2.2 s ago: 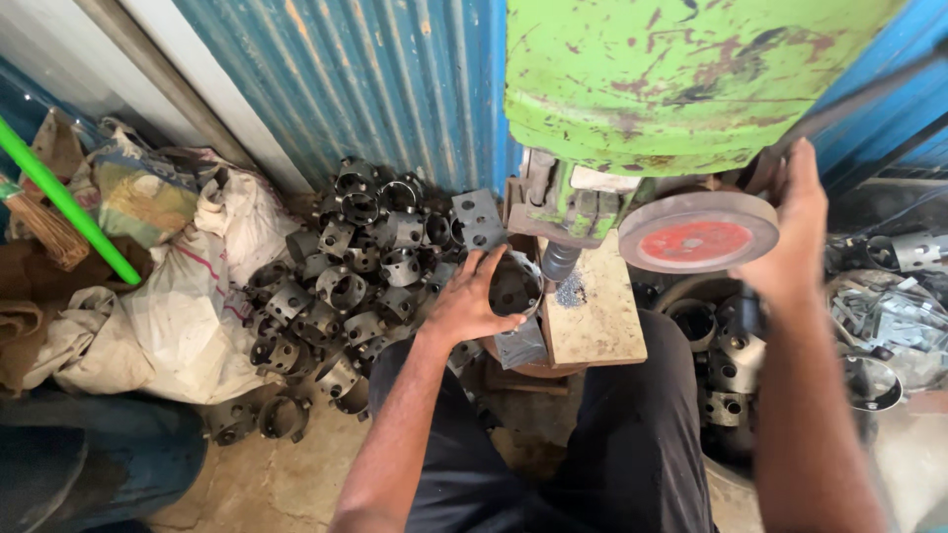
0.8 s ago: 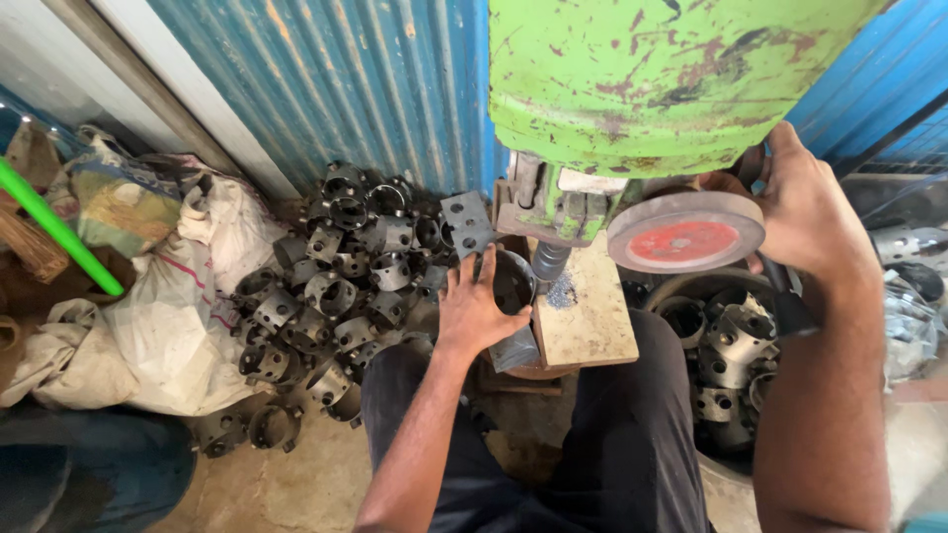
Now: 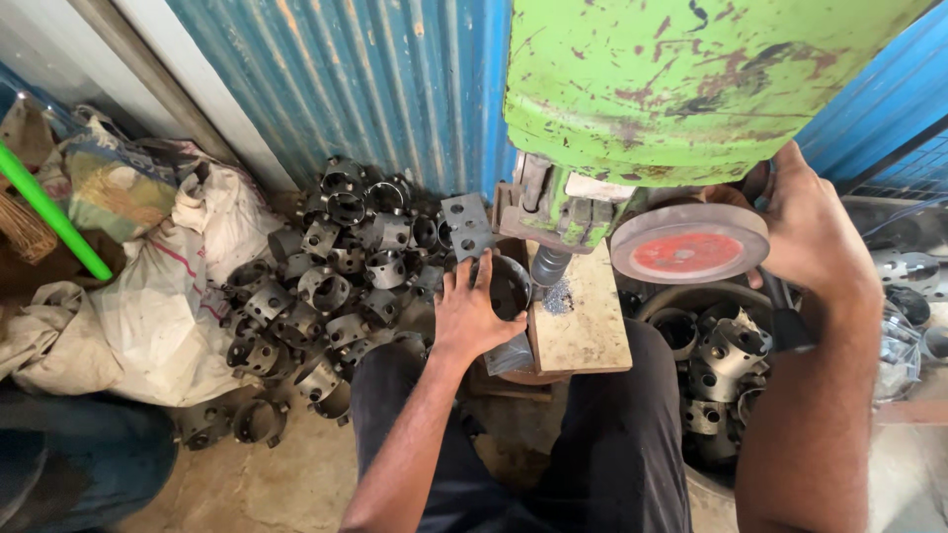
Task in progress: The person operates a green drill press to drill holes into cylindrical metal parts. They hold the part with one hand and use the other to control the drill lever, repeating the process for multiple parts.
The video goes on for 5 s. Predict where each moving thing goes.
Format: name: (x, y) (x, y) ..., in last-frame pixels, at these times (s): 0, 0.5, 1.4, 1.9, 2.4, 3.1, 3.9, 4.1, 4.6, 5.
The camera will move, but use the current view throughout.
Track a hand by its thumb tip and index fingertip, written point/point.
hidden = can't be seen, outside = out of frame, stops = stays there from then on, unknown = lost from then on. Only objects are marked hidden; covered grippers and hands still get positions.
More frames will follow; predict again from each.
left hand: (521, 321)/(484, 250) (521, 320)/(483, 249) (507, 324)/(484, 251) (509, 324)/(481, 250) (508, 324)/(482, 250) (510, 331)/(485, 251) (510, 326)/(487, 250) (511, 325)/(487, 249) (506, 302)/(458, 245) (518, 320)/(494, 246)
right hand: (713, 199)/(748, 170) (705, 202)/(744, 165) (707, 191)/(754, 151) (704, 198)/(766, 138) (695, 252)/(697, 221) (711, 251)/(696, 235) (710, 245)/(703, 233) (720, 243)/(721, 226) (734, 189)/(740, 141) (722, 229)/(781, 108)

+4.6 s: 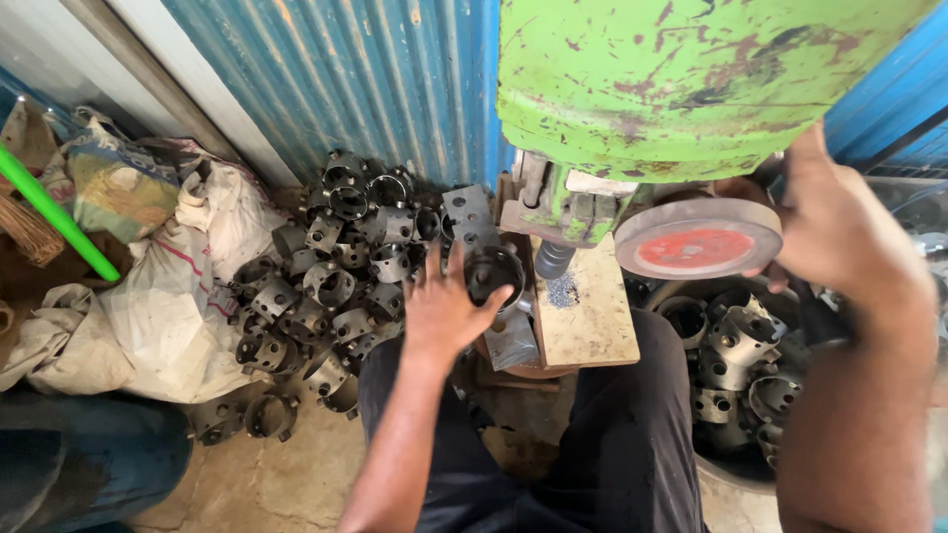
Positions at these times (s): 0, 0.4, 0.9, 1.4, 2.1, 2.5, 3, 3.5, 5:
left hand: (510, 296)/(460, 238) (523, 313)/(498, 239) (520, 311)/(492, 239) (524, 310)/(493, 240) (522, 312)/(492, 239) (523, 304)/(491, 239) (518, 312)/(492, 240) stops
right hand: (744, 177)/(750, 126) (732, 219)/(794, 89) (722, 219)/(797, 97) (710, 209)/(862, 152) (716, 252)/(715, 216) (718, 242)/(716, 205) (714, 254)/(721, 207) (712, 248)/(705, 216) (713, 241)/(705, 217)

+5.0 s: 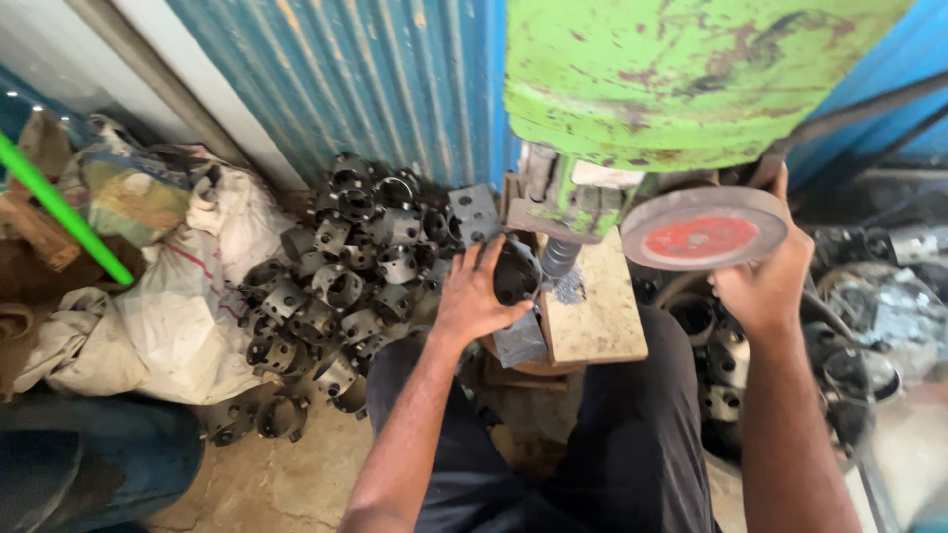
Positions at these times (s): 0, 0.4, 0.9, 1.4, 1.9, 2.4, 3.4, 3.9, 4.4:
perforated metal cylinder: (510, 275) (509, 272) (457, 285) (240, 259) hidden hidden (263, 261) stops
perforated metal cylinder: hidden hidden hidden hidden (867, 411) (867, 411) (521, 357) (497, 309) (500, 303)
drill press feed lever with black grips: (772, 158) (768, 158) (765, 162) (761, 167) (817, 176) (851, 173) (754, 163) (757, 162) (757, 170)
left hand: (524, 311)/(497, 236) (524, 309)/(499, 235) (461, 290)/(411, 235) (501, 324)/(484, 296) (807, 385)/(776, 268) (881, 397)/(801, 258) (878, 403)/(879, 324) (910, 438)/(904, 340) (884, 467)/(876, 340)
right hand: (718, 233)/(711, 210) (709, 230)/(715, 204) (744, 243)/(742, 218) (853, 204)/(831, 197) (820, 416)/(842, 383) (783, 439)/(799, 395) (561, 417)/(545, 387) (526, 344)/(524, 313) (836, 154)/(786, 151)

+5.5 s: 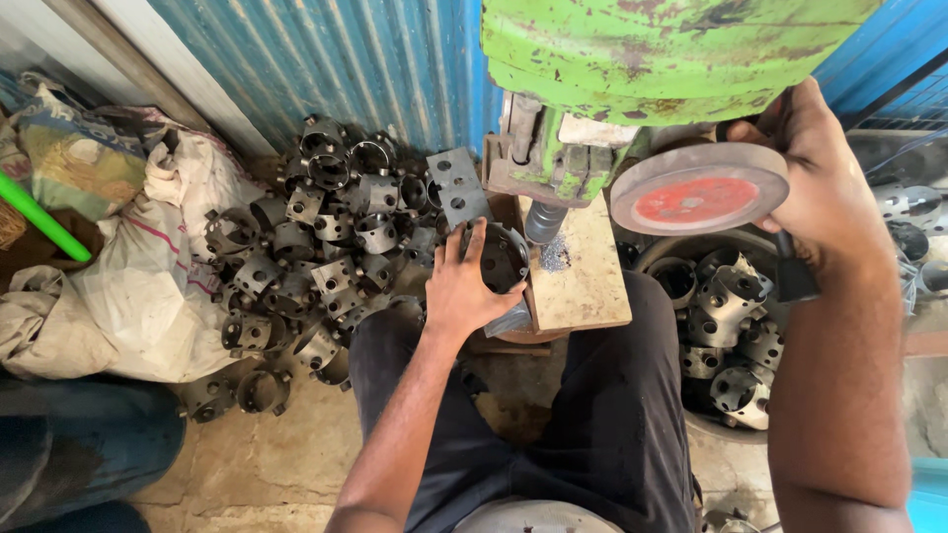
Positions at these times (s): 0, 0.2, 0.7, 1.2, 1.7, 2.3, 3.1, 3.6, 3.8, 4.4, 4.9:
perforated metal cylinder: (496, 262) (496, 261) (496, 260) (498, 258) (497, 259) (496, 258) (497, 259) (497, 259) (495, 258) (494, 244) (494, 241)
left hand: (519, 290)/(478, 217) (518, 289)/(478, 217) (520, 288)/(479, 217) (519, 285)/(482, 219) (518, 284)/(481, 218) (519, 283)/(482, 219) (518, 281)/(485, 228) (519, 285)/(474, 215) (517, 287)/(478, 216) (505, 261)/(465, 200) (508, 279)/(478, 195)
right hand: (721, 143)/(738, 93) (724, 143)/(741, 95) (703, 179)/(733, 129) (713, 201)/(716, 152) (713, 197)/(723, 141) (716, 191)/(715, 159) (706, 190)/(721, 140) (704, 190)/(705, 160) (708, 193)/(710, 153) (757, 188)/(730, 140) (736, 201)/(738, 125)

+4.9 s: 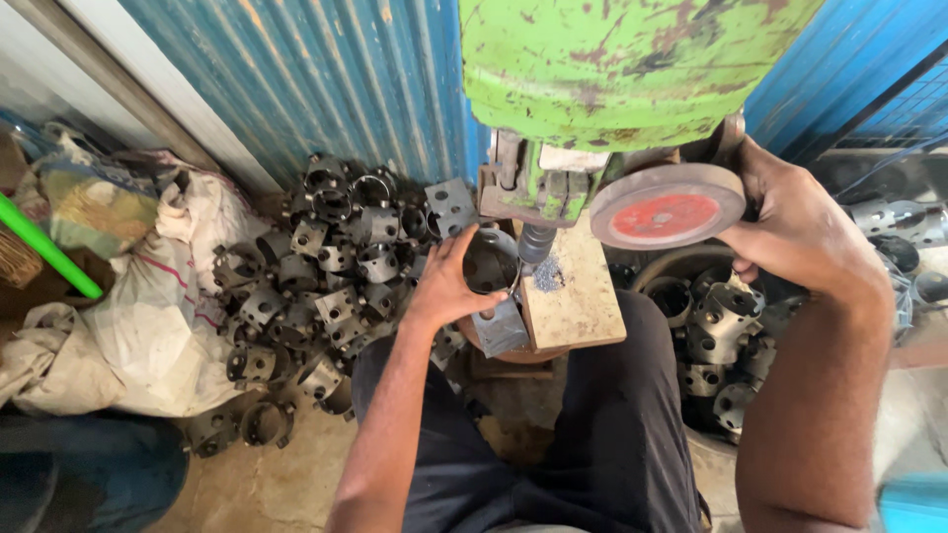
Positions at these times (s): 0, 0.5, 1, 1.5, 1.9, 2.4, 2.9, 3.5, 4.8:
right hand: (707, 218)/(704, 150) (727, 222)/(703, 150) (729, 214)/(702, 146) (699, 214)/(691, 184) (700, 221)/(687, 213) (702, 223)/(687, 217) (694, 216)/(681, 193) (697, 219)/(693, 183) (722, 211)/(703, 203)

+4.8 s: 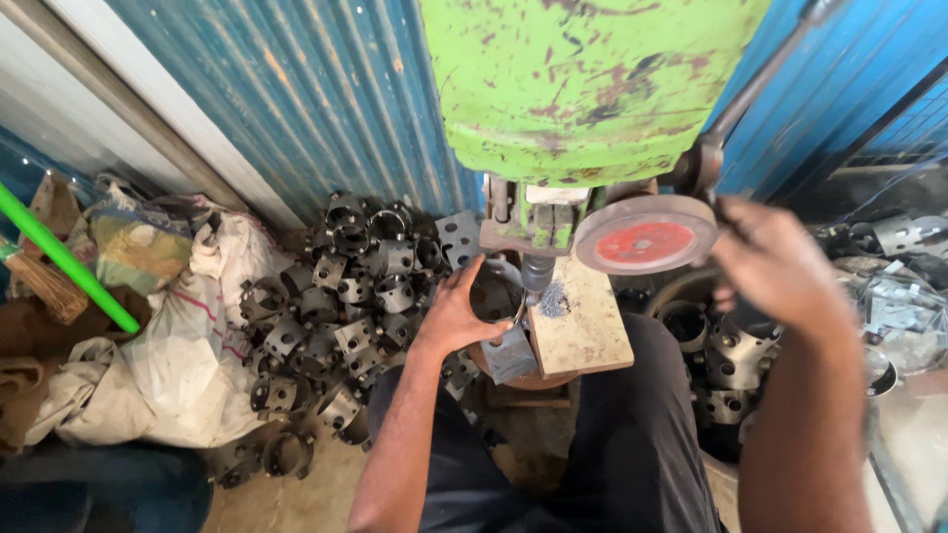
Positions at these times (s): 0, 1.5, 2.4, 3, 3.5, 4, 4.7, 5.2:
drill press feed lever with black grips: (705, 160) (717, 174) (722, 179) (721, 175) stops
right hand: (712, 235)/(695, 228) (727, 237)/(709, 234) (698, 237)/(686, 228) (724, 240)/(699, 229) (694, 236)/(675, 217) (691, 235)/(677, 225) (693, 237)/(683, 219) (694, 236)/(683, 220)

